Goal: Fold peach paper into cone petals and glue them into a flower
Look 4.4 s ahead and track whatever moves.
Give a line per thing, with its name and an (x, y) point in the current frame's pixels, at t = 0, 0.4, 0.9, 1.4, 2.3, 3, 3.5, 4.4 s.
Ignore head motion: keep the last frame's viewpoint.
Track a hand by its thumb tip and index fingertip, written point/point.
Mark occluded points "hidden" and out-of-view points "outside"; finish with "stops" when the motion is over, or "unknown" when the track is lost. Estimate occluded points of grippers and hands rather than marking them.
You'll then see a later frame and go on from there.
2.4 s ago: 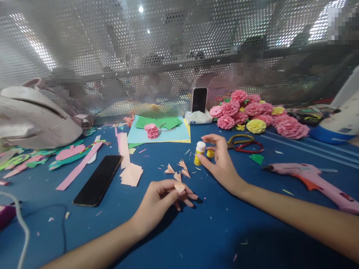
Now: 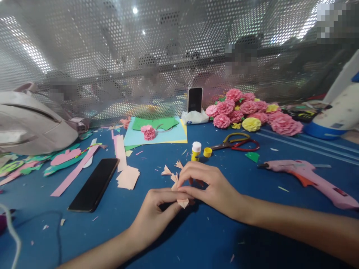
peach paper cone petal: (183, 203) (184, 204) (182, 205) (185, 210) (178, 197) (181, 203) stops
left hand: (189, 198)/(198, 201) (187, 201)/(194, 209) (185, 202)/(193, 207) (186, 207)/(197, 205) (183, 193)/(194, 200) (187, 199)/(196, 212) (186, 199)/(196, 210) (185, 198)/(194, 209)
right hand: (179, 188)/(179, 188) (181, 189)/(182, 191) (181, 189)/(182, 192) (176, 190)/(182, 192) (179, 180)/(184, 186) (180, 186)/(182, 188) (179, 182)/(180, 189) (181, 186)/(185, 183)

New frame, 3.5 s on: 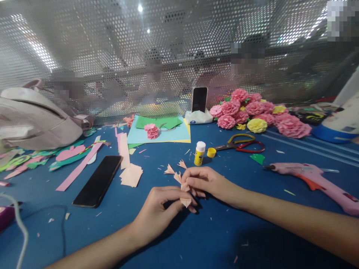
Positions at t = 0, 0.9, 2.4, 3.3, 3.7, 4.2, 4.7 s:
peach paper cone petal: (186, 202) (187, 201) (187, 208) stops
peach paper cone petal: (185, 187) (185, 185) (188, 193) (186, 192) (184, 192) (189, 194) (188, 196)
left hand: (190, 198)/(200, 210) (189, 198)/(197, 209) (194, 203)/(202, 217) (189, 204)/(196, 216) (191, 206)/(198, 214) (194, 205)/(205, 218) (195, 206)/(205, 218)
right hand: (183, 181)/(183, 188) (185, 186)/(189, 183) (188, 192)/(190, 191) (185, 190)/(190, 192) (187, 190)/(190, 196) (184, 190)/(182, 186) (185, 195)/(188, 195)

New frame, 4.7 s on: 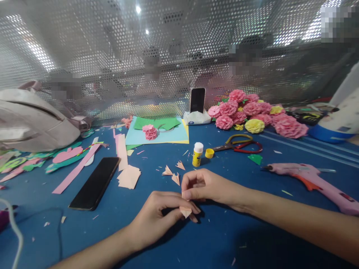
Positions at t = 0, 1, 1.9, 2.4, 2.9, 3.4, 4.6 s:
peach paper cone petal: (186, 212) (179, 211) (175, 192) (173, 187) (171, 183) (168, 182) (172, 189)
peach paper cone petal: (186, 198) (190, 204) (188, 200) (186, 190) (185, 186) (184, 185) (185, 179)
left hand: (192, 208)/(202, 220) (189, 216)/(196, 236) (181, 197)/(186, 208) (181, 192)/(185, 203) (178, 186)/(181, 199) (176, 181)/(181, 190) (176, 187)/(185, 189)
right hand: (182, 197)/(185, 196) (189, 206)/(186, 203) (188, 201)/(188, 196) (185, 192)/(188, 190) (185, 192)/(188, 186) (184, 191)/(183, 189) (184, 182)/(183, 187)

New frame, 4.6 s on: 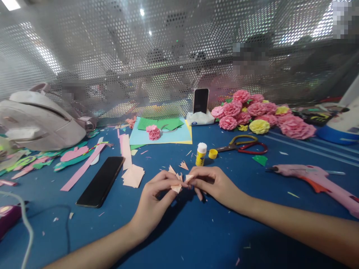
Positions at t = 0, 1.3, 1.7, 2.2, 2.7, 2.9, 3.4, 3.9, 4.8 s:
peach paper cone petal: (189, 179) (184, 198) (183, 196) (183, 194) (183, 185) (183, 187) (182, 188) stops
left hand: (180, 186)/(189, 188) (181, 193)/(187, 189) (181, 193)/(189, 197) (181, 192)/(184, 205) (182, 191)/(189, 200) (185, 189)/(189, 203) (189, 189)/(196, 202) (188, 188)/(198, 199) (186, 188)/(197, 199)
right hand: (188, 181)/(187, 186) (183, 203)/(187, 211) (181, 203)/(187, 211) (178, 200)/(188, 210) (180, 192)/(190, 190) (182, 187)/(189, 184) (181, 186)/(187, 186) (180, 183)/(187, 185) (184, 181)/(186, 185)

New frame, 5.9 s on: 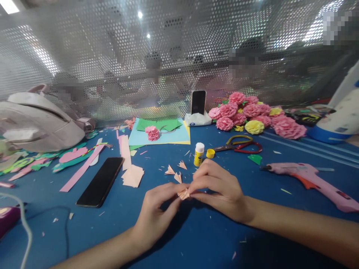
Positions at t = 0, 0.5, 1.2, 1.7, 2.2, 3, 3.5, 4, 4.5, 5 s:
left hand: (182, 196)/(194, 189) (184, 197)/(193, 189) (184, 198)/(193, 187) (183, 197)/(192, 188) (183, 195)/(192, 192) (182, 195)/(192, 188) (188, 191)/(194, 202) (188, 189)/(194, 201) (195, 197)/(197, 200) (186, 196)/(198, 202)
right hand: (191, 193)/(189, 193) (193, 193)/(188, 193) (193, 194)/(188, 193) (191, 192)/(187, 191) (188, 187)/(186, 189) (187, 195)/(182, 193) (183, 184)/(185, 188) (183, 182)/(186, 186) (184, 187)/(189, 191) (182, 198)/(184, 191)

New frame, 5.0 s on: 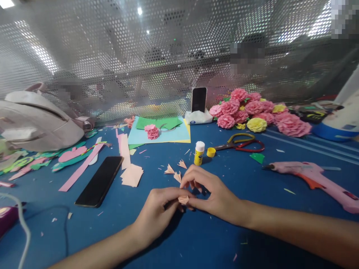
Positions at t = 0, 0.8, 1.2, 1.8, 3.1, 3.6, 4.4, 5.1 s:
yellow glue stick: (199, 153) (199, 153) (199, 153) (199, 153) (199, 153) (199, 153) (199, 153) (198, 174)
peach paper cone petal: (183, 200) (182, 192) (179, 187) (177, 186) (183, 197) (182, 196) (181, 194) (176, 185)
peach paper cone petal: (185, 200) (184, 192) (180, 189) (179, 189) (185, 197) (184, 196) (183, 195) (179, 186)
left hand: (185, 197)/(198, 203) (187, 196)/(194, 202) (193, 190)/(193, 193) (189, 189)/(192, 192) (194, 195)/(198, 202) (194, 197)/(203, 207) (191, 190)/(195, 197) (187, 186)/(191, 194)
right hand: (182, 199)/(183, 191) (182, 195)/(176, 189) (185, 187)/(183, 189) (187, 190)/(182, 189) (185, 188)/(177, 181) (180, 194)/(172, 195) (204, 150)/(207, 140) (190, 183)/(191, 174)

